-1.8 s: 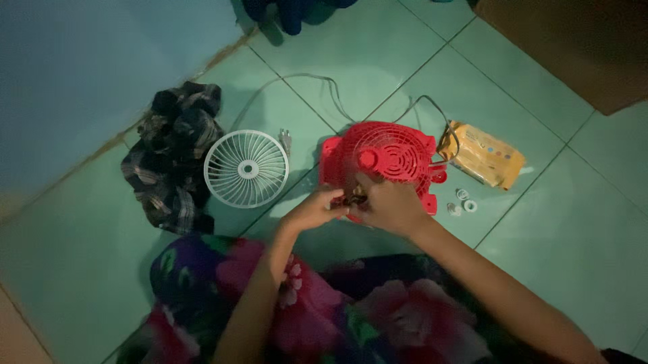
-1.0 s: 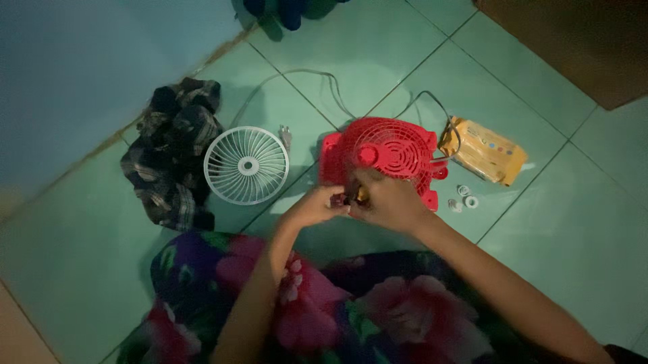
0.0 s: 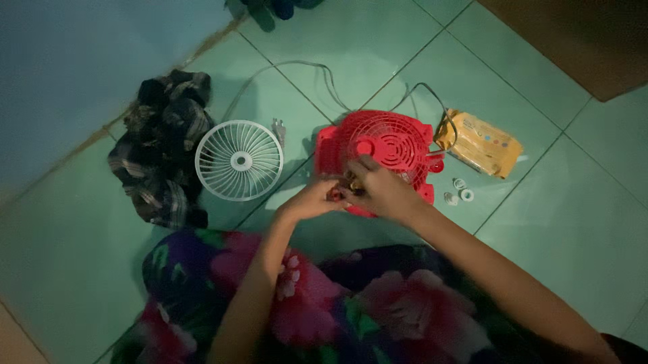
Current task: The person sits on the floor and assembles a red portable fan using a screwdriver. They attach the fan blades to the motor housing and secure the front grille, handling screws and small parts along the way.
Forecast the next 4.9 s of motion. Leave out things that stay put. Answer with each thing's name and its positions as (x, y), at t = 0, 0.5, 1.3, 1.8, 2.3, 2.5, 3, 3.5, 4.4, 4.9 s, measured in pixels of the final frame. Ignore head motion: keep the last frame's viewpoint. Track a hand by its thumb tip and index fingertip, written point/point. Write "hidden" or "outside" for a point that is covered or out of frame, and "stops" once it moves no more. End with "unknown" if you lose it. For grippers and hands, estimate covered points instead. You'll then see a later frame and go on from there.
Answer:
black and yellow screwdriver: (353, 185) (349, 182) (346, 187) (340, 179) (347, 187) (347, 188) (344, 190) (345, 189) (338, 187) (348, 187)
left hand: (348, 206)/(350, 193) (351, 194)/(347, 176) (349, 208)/(349, 186) (344, 194)/(345, 179) (353, 200)/(351, 175) (343, 201)/(339, 194) (361, 208)/(353, 181) (342, 201)/(336, 191) (350, 200)/(342, 188) (352, 204)/(340, 182)
right hand: (344, 197)/(348, 171) (340, 194)/(354, 173) (341, 201)/(344, 178) (339, 196)/(348, 170) (337, 200)/(349, 181) (344, 204)/(342, 180) (341, 187)/(360, 185) (336, 200)/(349, 171) (328, 197)/(345, 184) (341, 206)/(346, 172)

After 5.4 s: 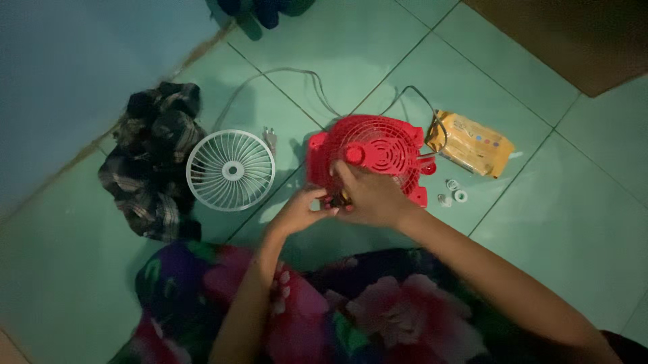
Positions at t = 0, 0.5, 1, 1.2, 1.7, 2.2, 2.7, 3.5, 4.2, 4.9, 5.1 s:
black and yellow screwdriver: (341, 198) (341, 197) (338, 196) (341, 193) (343, 196) (344, 197) (334, 188) (329, 195) (374, 187) (386, 191) (386, 190)
left hand: (336, 213)/(334, 198) (339, 213)/(338, 196) (336, 211)/(338, 193) (338, 206)/(335, 187) (337, 211)/(334, 196) (335, 209)/(334, 192) (336, 206)/(335, 184) (338, 211)/(326, 185) (327, 216)/(324, 213) stops
right hand: (331, 213)/(335, 176) (336, 212)/(337, 180) (329, 206)/(335, 170) (328, 206)/(337, 171) (334, 211)/(335, 183) (343, 212)/(340, 188) (326, 205)/(340, 182) (320, 205)/(335, 185) (368, 198)/(376, 176) (377, 202)/(384, 182) (377, 200)/(382, 179)

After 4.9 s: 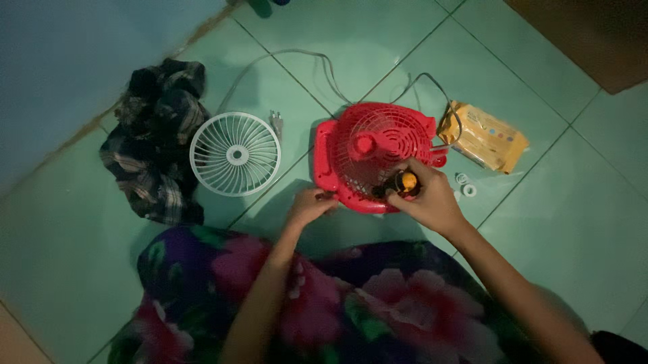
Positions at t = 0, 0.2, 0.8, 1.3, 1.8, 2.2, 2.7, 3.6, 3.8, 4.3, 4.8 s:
black and yellow screwdriver: (399, 184) (399, 184) (390, 184) (374, 185) (366, 189) (356, 192) (350, 187) (353, 193) (352, 194) (353, 189) (348, 184)
left hand: (337, 199)/(334, 201) (340, 199)/(333, 204) (336, 195)/(336, 201) (338, 201)/(334, 203) (334, 208)/(333, 203) (333, 208)/(335, 200) (330, 203)/(323, 194) (350, 208)/(349, 192) (346, 209)/(346, 196) (350, 206)/(348, 179) (354, 198)/(353, 168)
right hand: (390, 196)/(398, 175) (390, 193)/(395, 172) (384, 193)/(387, 171) (367, 193)/(376, 179) (358, 198)/(368, 185) (348, 208)/(347, 182) (340, 204)/(345, 171) (343, 209)/(342, 181) (339, 203)/(349, 170) (348, 204)/(347, 178) (339, 195)/(353, 169)

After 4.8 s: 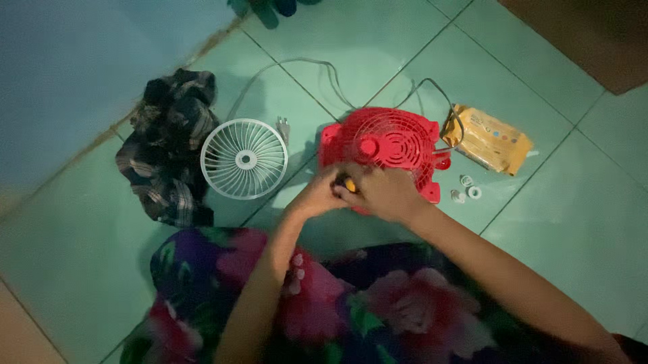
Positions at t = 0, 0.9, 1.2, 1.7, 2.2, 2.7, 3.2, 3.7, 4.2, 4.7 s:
black and yellow screwdriver: (347, 184) (359, 191) (359, 188) (352, 188) (348, 195) (350, 200) (357, 191) (347, 197) (347, 189) (352, 184)
left hand: (353, 198)/(352, 169) (353, 207)/(355, 188) (359, 205)/(346, 193) (346, 205)/(339, 194) (353, 204)/(343, 186) (356, 214)/(344, 195) (350, 206)/(346, 197) (352, 213)/(343, 184) (356, 205)/(350, 180) (348, 203)/(343, 186)
right hand: (338, 195)/(352, 169) (351, 209)/(353, 181) (348, 195)/(364, 173) (349, 204)/(348, 174) (341, 207)/(338, 180) (343, 195)/(360, 182) (347, 209)/(351, 171) (344, 210)/(348, 175) (345, 192)/(354, 172) (352, 205)/(352, 170)

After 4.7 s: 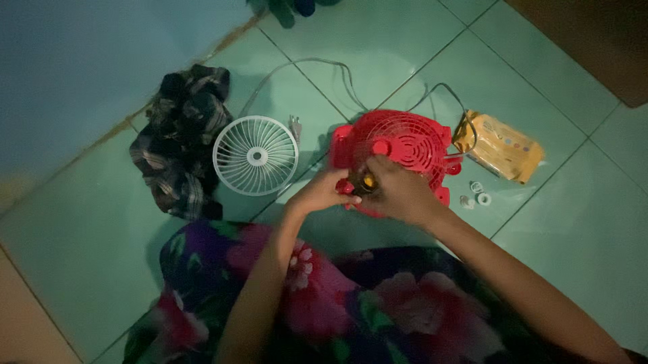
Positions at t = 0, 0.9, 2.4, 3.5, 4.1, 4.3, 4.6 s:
black and yellow screwdriver: (366, 183) (362, 187) (371, 194) (436, 192) (442, 204) (448, 206) (471, 203)
left hand: (359, 202)/(355, 184) (354, 205)/(351, 187) (355, 200)/(354, 182) (348, 203)/(343, 206) stops
right hand: (364, 204)/(366, 169) (350, 208)/(357, 168) (357, 202)/(360, 174) (419, 199)/(426, 189) (438, 204)/(440, 203) (446, 205)/(446, 204) (480, 206)/(463, 200)

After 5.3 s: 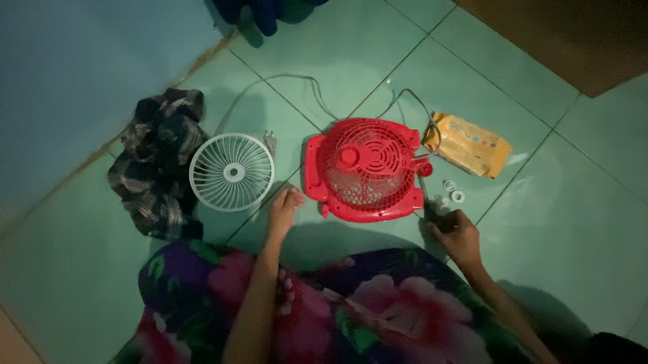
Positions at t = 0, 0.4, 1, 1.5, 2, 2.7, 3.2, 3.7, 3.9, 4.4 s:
red car-shaped fan: (364, 170) (364, 170) (362, 169) (342, 174) (357, 158) (357, 166) (362, 164) stops
left hand: (291, 190)/(299, 195) (299, 188)/(298, 187) (306, 181)/(298, 150) (289, 174)/(289, 166) (328, 144)/(310, 104) (315, 153)/(306, 127) (318, 154)/(305, 126) (318, 153)/(299, 137) stops
right hand: (431, 226)/(447, 221) (426, 209)/(431, 200) (402, 214)/(416, 179) (380, 228)/(390, 180) (380, 234)/(374, 210) (396, 209)/(386, 217) (439, 182)/(438, 184) (363, 194)/(361, 179) (369, 188)/(372, 175) (365, 182)/(366, 169)

